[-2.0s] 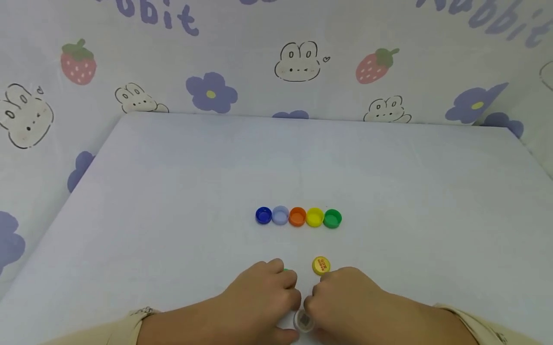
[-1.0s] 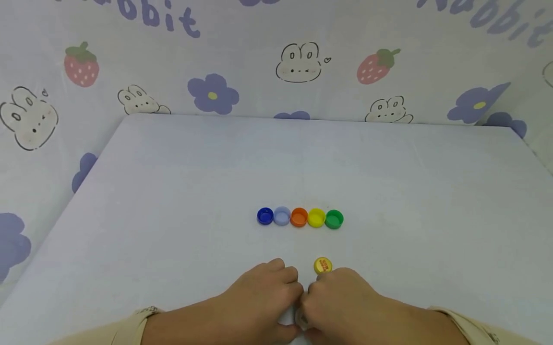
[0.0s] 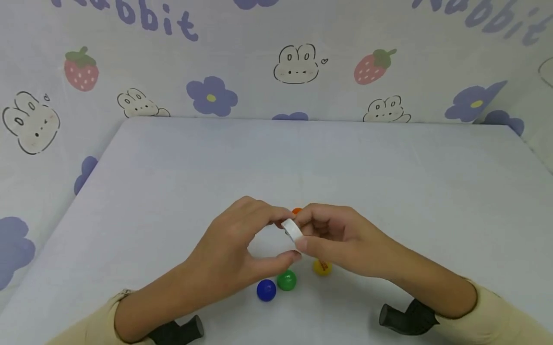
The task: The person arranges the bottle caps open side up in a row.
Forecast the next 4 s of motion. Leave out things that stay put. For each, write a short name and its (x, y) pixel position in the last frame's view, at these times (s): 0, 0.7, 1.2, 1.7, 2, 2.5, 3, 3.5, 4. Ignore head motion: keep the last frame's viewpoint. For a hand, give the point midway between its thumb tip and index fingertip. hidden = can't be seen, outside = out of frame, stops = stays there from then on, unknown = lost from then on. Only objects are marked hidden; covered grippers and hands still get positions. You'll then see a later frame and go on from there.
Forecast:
white bottle cap: (292, 232) (288, 233) (301, 218) (336, 216) (341, 216) (347, 216) (346, 215) (303, 237) (267, 237)
left hand: (296, 233) (291, 228) (302, 219) (330, 213) (332, 214) (337, 213) (337, 213) (298, 233) (267, 234)
right hand: (298, 236) (297, 222) (306, 216) (336, 217) (340, 217) (346, 217) (346, 217) (307, 234) (277, 236)

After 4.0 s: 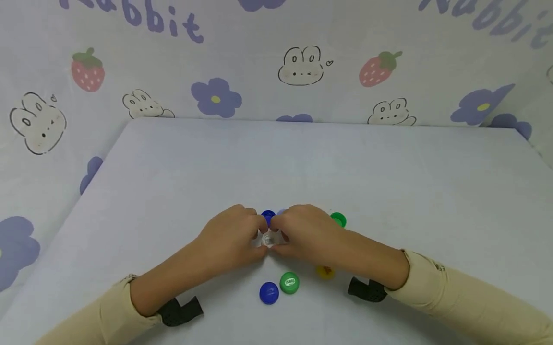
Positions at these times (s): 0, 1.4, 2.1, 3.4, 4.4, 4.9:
yellow bottle cap with red print: (326, 270) (325, 270) (324, 269) (324, 238) (323, 206) (315, 212)
left hand: (271, 236) (293, 263) (317, 262) (317, 236) (324, 208) (314, 212)
right hand: (280, 238) (333, 271) (333, 266) (322, 238) (331, 196) (320, 211)

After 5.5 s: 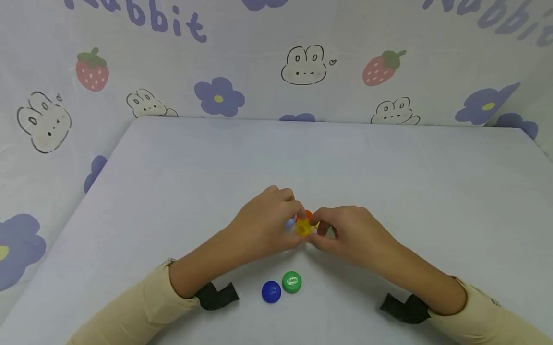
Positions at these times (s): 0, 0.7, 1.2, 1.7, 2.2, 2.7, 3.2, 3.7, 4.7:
yellow bottle cap with red print: (303, 227) (292, 239) (289, 239) (285, 235) stops
green bottle cap with white logo: (292, 282) (292, 282) (292, 282) (292, 282) (292, 282) (294, 283) (296, 271) (299, 243) (307, 216)
left hand: (305, 225) (292, 233) (291, 235) (290, 234) (291, 273) (294, 279) (293, 266) (298, 241) (308, 215)
right hand: (310, 229) (305, 237) (302, 246) (302, 246) (309, 261) (305, 277) (306, 267) (302, 242) (316, 211)

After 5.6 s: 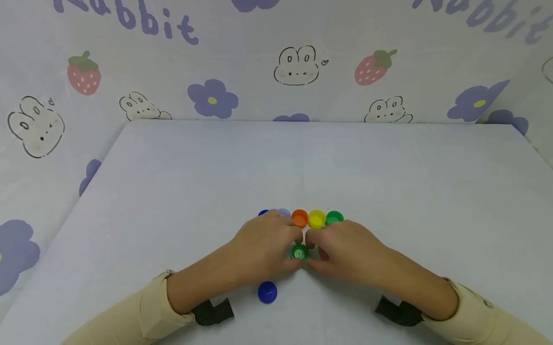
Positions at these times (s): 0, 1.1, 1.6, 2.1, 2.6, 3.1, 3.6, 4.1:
green bottle cap with white logo: (299, 252) (296, 236) stops
dark blue bottle cap: (267, 292) (267, 292) (267, 292) (273, 292) (290, 292) (299, 264) (314, 214) (302, 215)
left hand: (301, 249) (293, 230) (273, 288) (274, 282) (281, 282) (290, 258) (312, 217) (309, 214)
right hand: (310, 253) (308, 246) (307, 251) (298, 283) (295, 286) (301, 260) (320, 217) (307, 221)

